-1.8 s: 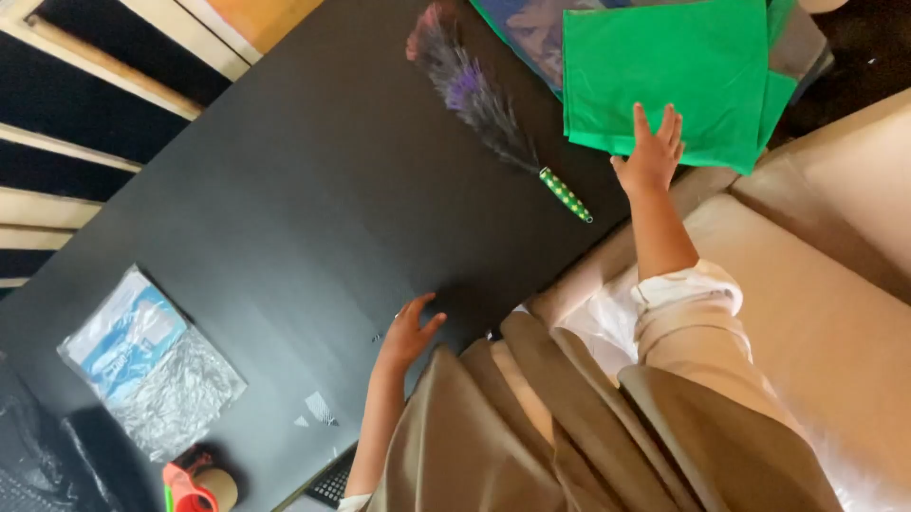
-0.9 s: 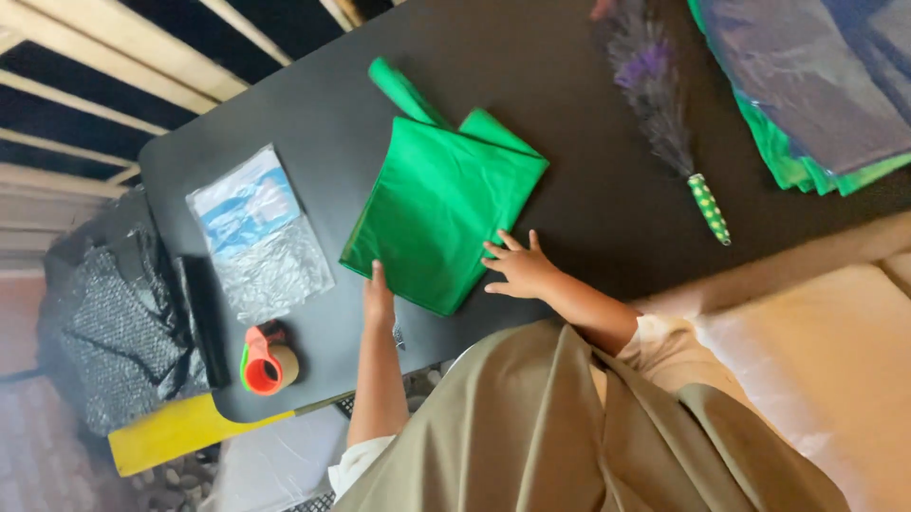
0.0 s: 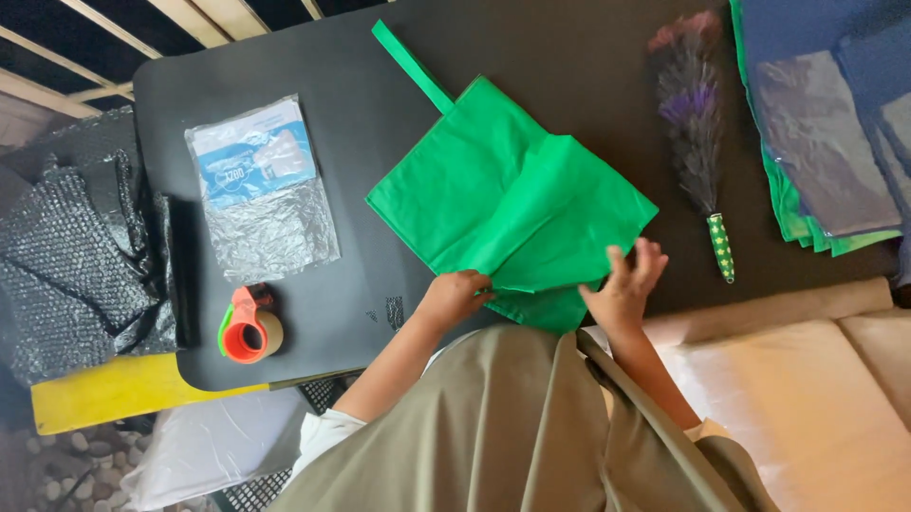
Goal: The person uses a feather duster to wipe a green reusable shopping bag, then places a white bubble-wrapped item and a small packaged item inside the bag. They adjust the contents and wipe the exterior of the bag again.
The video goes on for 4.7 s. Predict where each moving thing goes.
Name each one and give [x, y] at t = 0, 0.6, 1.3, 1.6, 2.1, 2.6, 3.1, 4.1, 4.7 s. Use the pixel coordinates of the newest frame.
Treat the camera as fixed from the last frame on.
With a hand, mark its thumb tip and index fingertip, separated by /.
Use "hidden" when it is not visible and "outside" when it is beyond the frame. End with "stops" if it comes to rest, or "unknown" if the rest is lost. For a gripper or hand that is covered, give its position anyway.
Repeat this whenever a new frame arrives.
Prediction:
green reusable shopping bag: [512, 210] [523, 199] [492, 176] [467, 181] [457, 181] stops
feather duster with green handle: [697, 149] [697, 149] [697, 149] [697, 149] [704, 227] [681, 144] [411, 265] [405, 160] [401, 192]
left hand: [490, 297]/[486, 290] [460, 270]/[426, 264] [299, 178]/[272, 154] [366, 258]/[334, 232] [376, 276]/[339, 252] [373, 294]/[332, 273] [369, 293]/[336, 281] [371, 293]/[329, 272] [372, 292]/[330, 272]
right hand: [580, 278]/[613, 247] [588, 184]/[594, 173] [655, 224]/[650, 224] [600, 243]/[628, 239] [685, 243]/[713, 235] [685, 232]/[701, 220] [519, 271]/[500, 255] [490, 216]/[481, 197] [502, 228]/[490, 210]

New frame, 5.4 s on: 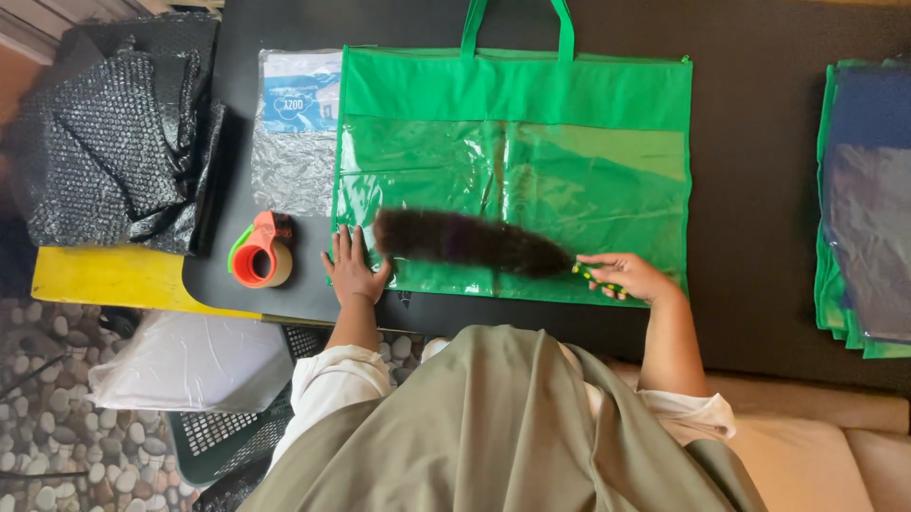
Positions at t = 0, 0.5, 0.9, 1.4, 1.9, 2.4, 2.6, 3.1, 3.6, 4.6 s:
green reusable shopping bag: [510, 174] [510, 174] [510, 174] [510, 174] [510, 174] [510, 174] [510, 174] [510, 174] [516, 174] [565, 252]
feather duster with green handle: [491, 247] [504, 208] [623, 140] [696, 177] [638, 209] [591, 248] [704, 181] [717, 193] [809, 197] [809, 197]
left hand: [389, 260]/[358, 225] [391, 256]/[357, 225] [391, 257]/[356, 225] [391, 258]/[356, 225] [391, 258]/[357, 226] [389, 256]/[356, 225] [389, 255]/[356, 225] [390, 256]/[354, 226] [351, 237]/[353, 238] [182, 211]/[215, 200]
right hand: [593, 276]/[582, 260] [595, 269]/[586, 246] [642, 229]/[647, 210] [708, 270]/[713, 254] [692, 295]/[692, 276] [669, 298]/[658, 281] [713, 275]/[715, 258] [721, 283]/[727, 267] [679, 264]/[679, 272] outside

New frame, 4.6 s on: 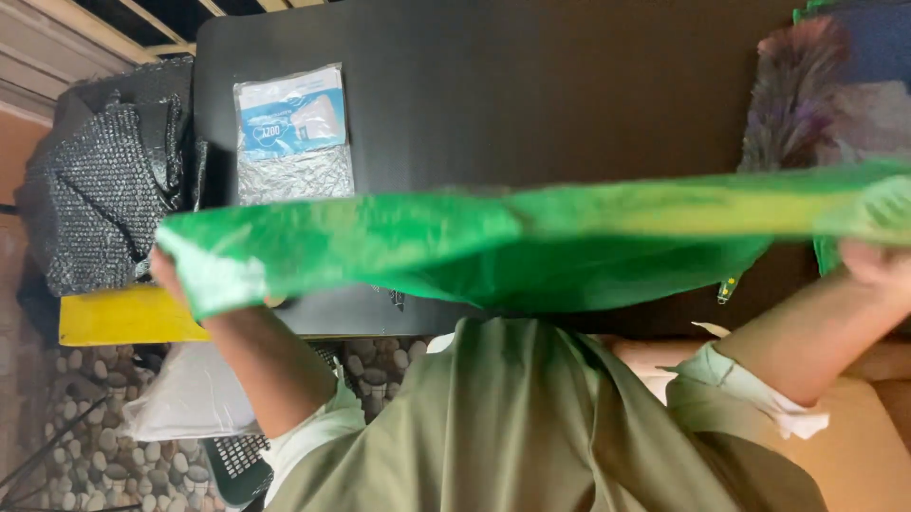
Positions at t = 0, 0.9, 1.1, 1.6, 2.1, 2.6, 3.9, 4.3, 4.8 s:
green reusable shopping bag: [527, 235] [502, 165] [496, 157] stops
feather duster with green handle: [776, 135] [776, 135] [776, 135] [734, 113] [415, 256] [414, 143] [477, 205] [476, 173] [525, 132]
left hand: [158, 245]/[189, 230] [441, 271]/[406, 230] [440, 263]/[405, 223] [434, 259]/[398, 219] [427, 261]/[414, 229] [430, 255]/[402, 220] stops
right hand: outside [583, 270]/[602, 225] [607, 233]/[632, 194] [706, 199]/[710, 192] [515, 254]/[500, 241] [511, 216]/[497, 184] [587, 227]/[581, 215] [594, 227]/[590, 213] [615, 210]/[615, 199]

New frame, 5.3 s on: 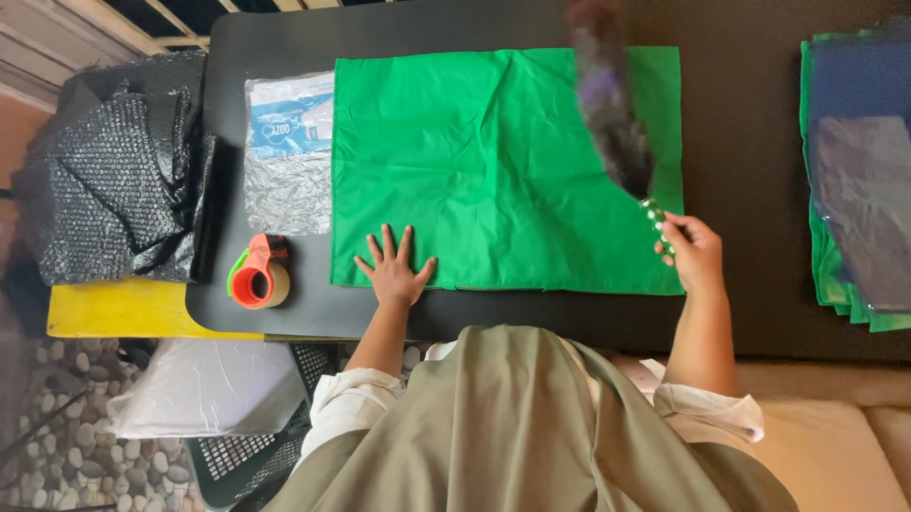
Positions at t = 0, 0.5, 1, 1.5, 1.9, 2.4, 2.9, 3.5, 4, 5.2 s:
green reusable shopping bag: [505, 171] [505, 171] [505, 171] [505, 171] [505, 171] [505, 171] [508, 174] [447, 166] [422, 135] [530, 163]
feather duster with green handle: [621, 131] [708, 169] [658, 180] [594, 226] [599, 183] [779, 180] [752, 209] stops
left hand: [433, 262]/[409, 228] [434, 261]/[409, 228] [435, 261]/[410, 229] [435, 261]/[409, 228] [435, 260]/[408, 229] [436, 261]/[409, 229] [477, 270]/[449, 222] [467, 201]/[471, 189] [374, 213]/[382, 188] [383, 272]/[373, 273]
right hand: [665, 224]/[665, 213] [735, 271]/[735, 264] [714, 264]/[711, 253] [690, 277]/[684, 264] [685, 267]/[679, 256] [752, 280]/[765, 268] [656, 240]/[671, 229] [474, 282]/[536, 243] [557, 238]/[565, 233] [536, 275]/[529, 251]

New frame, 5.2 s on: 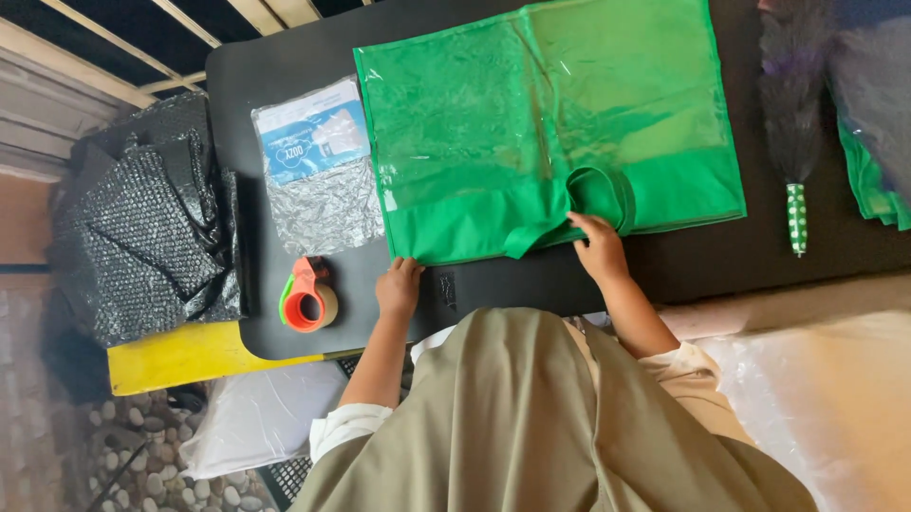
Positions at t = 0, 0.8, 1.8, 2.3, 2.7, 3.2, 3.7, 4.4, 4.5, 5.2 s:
green reusable shopping bag: [548, 128] [565, 141] [546, 165] [555, 51] stops
feather duster with green handle: [791, 117] [791, 117] [791, 117] [791, 117] [791, 117] [791, 117] [791, 117] [791, 117] [791, 117] [694, 38]
white plastic-wrapped pillow: [826, 412] [826, 412] [826, 412] [826, 412] outside outside [838, 237] [544, 162] stops
left hand: [423, 267]/[414, 270] [458, 279]/[456, 266] [458, 271]/[457, 246] [533, 285]/[532, 268] [775, 364]/[766, 325] [856, 396]/[830, 369] [498, 276]/[475, 277] [402, 250]/[395, 262] [401, 252]/[394, 266] [457, 232]/[414, 206]
right hand: [577, 239]/[567, 216] [517, 263]/[533, 240] [569, 347]/[568, 339] [764, 415]/[789, 416] outside outside [902, 343]/outside [682, 190]/[715, 173] [731, 174]/[733, 173] [699, 168]/[701, 156]

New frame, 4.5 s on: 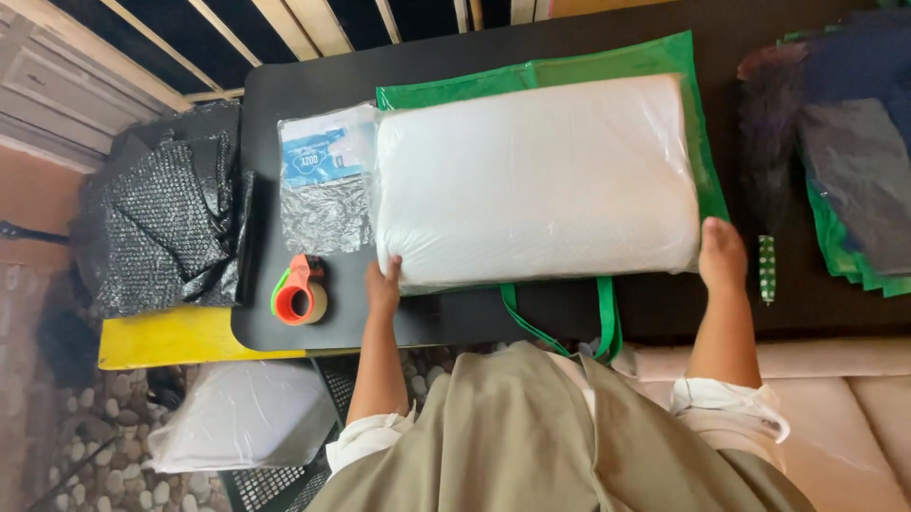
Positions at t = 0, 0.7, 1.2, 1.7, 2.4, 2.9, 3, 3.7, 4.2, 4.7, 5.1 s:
feather duster with green handle: [766, 168] [670, 86] [495, 121] [492, 131] [509, 125] [625, 125] [551, 166] [543, 213] [585, 228] [672, 163] [748, 162]
left hand: [397, 253]/[389, 267] [452, 240]/[415, 211] [454, 244]/[420, 216] [453, 243]/[421, 216] stops
right hand: [711, 216]/[714, 217] [679, 203]/[682, 193] [576, 174]/[569, 160] [574, 187]/[572, 174] [608, 193]/[603, 179] [684, 208]/[680, 197] [663, 230]/[654, 218] [659, 237]/[649, 229] [715, 262]/[699, 253] [771, 268]/[762, 252] [769, 231]/[771, 226]

